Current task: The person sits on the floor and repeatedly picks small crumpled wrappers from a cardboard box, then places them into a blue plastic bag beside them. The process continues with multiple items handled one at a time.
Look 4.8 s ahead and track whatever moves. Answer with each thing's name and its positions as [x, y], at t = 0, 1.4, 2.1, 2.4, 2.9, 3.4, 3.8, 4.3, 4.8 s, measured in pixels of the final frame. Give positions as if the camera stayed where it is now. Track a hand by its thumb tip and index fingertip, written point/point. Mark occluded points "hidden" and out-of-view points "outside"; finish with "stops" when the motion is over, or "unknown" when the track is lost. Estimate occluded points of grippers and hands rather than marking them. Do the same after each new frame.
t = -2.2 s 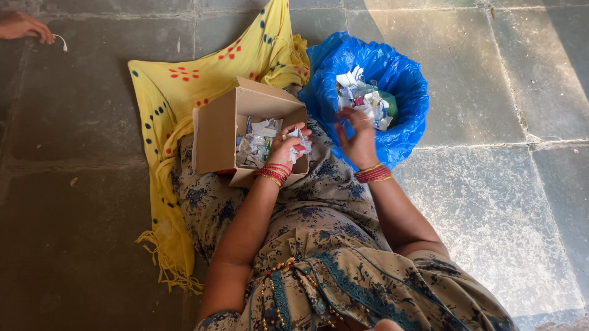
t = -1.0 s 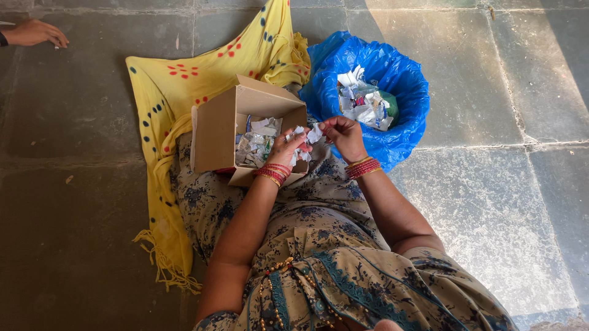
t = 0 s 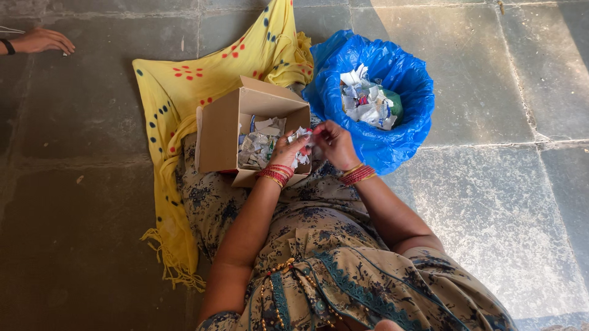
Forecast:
crumpled white paper scrap: hidden hidden hidden [302, 144] [365, 112] hidden hidden hidden hidden
small white paper scrap: hidden hidden hidden hidden hidden hidden hidden [311, 140] [334, 116]
left hand: [304, 137]/[297, 130] [295, 128]/[303, 134] [290, 125]/[308, 133] [288, 125]/[308, 136] [291, 125]/[313, 134] [300, 135]/[307, 136] [296, 130]/[305, 132] [302, 141]/[304, 132] [307, 144]/[307, 137]
right hand: [316, 138]/[317, 134] [303, 153]/[304, 145] [314, 139]/[314, 128] [306, 145]/[305, 137] [349, 111]/[357, 100] [326, 131]/[329, 128] [321, 141]/[322, 132] [320, 140]/[316, 137] [346, 118]/[344, 115]

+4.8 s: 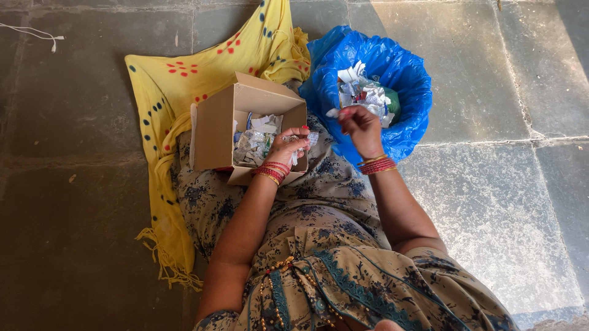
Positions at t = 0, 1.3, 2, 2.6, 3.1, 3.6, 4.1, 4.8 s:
white paper strip: hidden hidden [319, 127] [360, 113] hidden hidden hidden hidden
left hand: [306, 141]/[306, 134] [287, 123]/[304, 128] [303, 139]/[305, 132] [303, 136]/[305, 132] [303, 135]/[302, 132] [309, 141]/[309, 135] [307, 139]/[307, 136] [297, 131]/[304, 128]
right hand: [346, 115]/[344, 112] [307, 143]/[307, 130] [324, 123]/[324, 123] [352, 108]/[354, 100] [319, 131]/[318, 125] [318, 136]/[317, 130] [343, 114]/[345, 105] [338, 122]/[338, 112]

